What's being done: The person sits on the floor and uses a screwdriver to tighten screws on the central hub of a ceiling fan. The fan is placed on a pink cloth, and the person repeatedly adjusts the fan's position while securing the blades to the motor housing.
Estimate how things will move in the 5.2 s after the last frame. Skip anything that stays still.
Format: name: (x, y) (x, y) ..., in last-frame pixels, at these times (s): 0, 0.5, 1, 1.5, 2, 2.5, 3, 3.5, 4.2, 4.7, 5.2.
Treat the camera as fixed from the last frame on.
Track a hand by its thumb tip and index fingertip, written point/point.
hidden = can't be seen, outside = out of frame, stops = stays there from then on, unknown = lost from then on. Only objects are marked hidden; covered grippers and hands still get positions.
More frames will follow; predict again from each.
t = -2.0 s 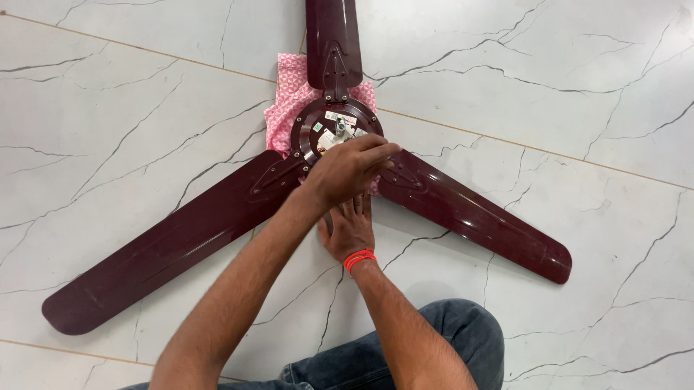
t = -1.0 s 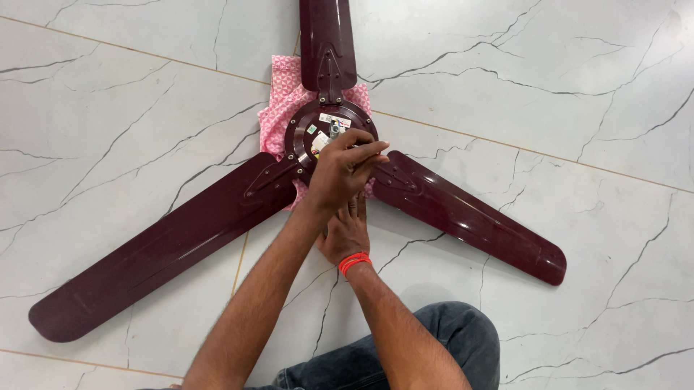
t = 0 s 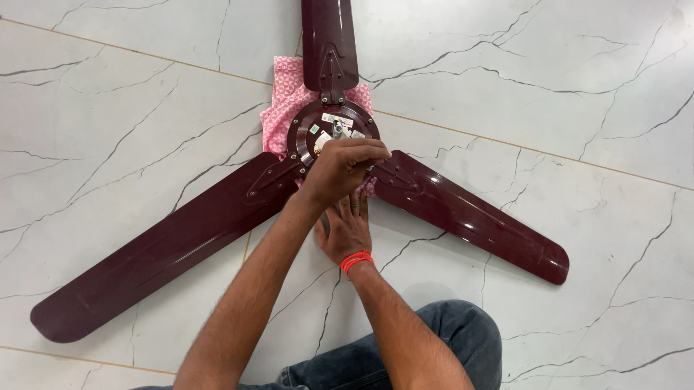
screwdriver: (369, 164) (353, 162) (381, 163) (350, 165) (379, 169) (374, 162) (383, 147) (383, 145) (384, 145) (380, 141) (391, 146)
left hand: (379, 159)/(388, 154) (378, 156)/(383, 145) (388, 163)/(402, 149) (377, 154)/(378, 143) (371, 167)/(393, 154) (385, 164)/(396, 153) (400, 139)/(406, 130) (400, 141)/(399, 130) (398, 142)/(400, 133) (385, 137)/(390, 125) (408, 142)/(409, 123)

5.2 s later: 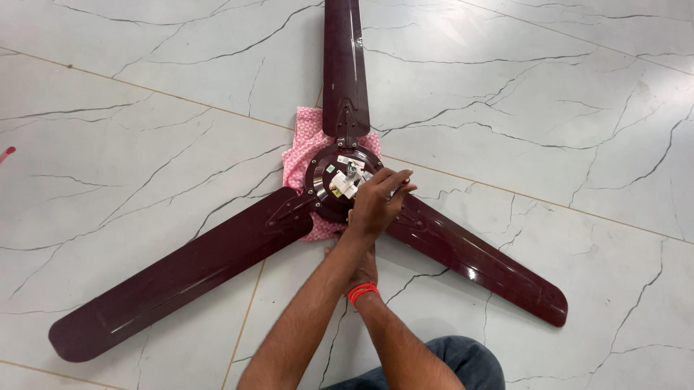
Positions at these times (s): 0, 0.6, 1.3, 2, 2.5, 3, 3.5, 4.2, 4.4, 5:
left hand: (411, 187)/(412, 171) (403, 176)/(406, 161) (397, 192)/(400, 181) (384, 193)/(390, 154) (367, 254)/(360, 219) (360, 250)/(358, 218) stops
right hand: (326, 249)/(336, 231) (331, 253)/(338, 222) (328, 251)/(338, 218) (392, 192)/(391, 183) (409, 198)/(413, 195) (401, 193)/(415, 186) (407, 188)/(411, 185) (407, 191)/(425, 188) stops

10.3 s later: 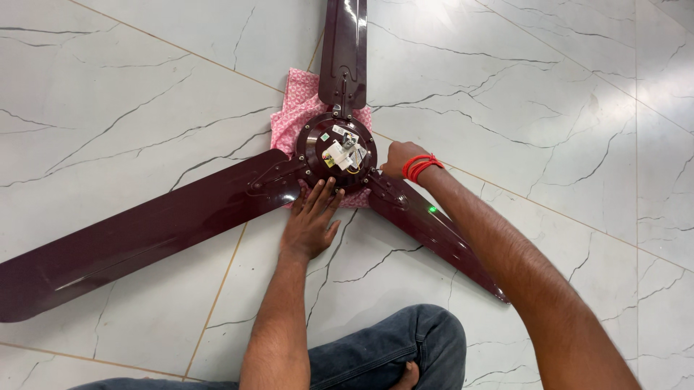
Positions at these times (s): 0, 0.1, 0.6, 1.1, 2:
right hand: (384, 169)/(398, 165) (384, 167)/(393, 163) (389, 160)/(396, 164) (383, 170)/(401, 169) (398, 168)/(405, 169)

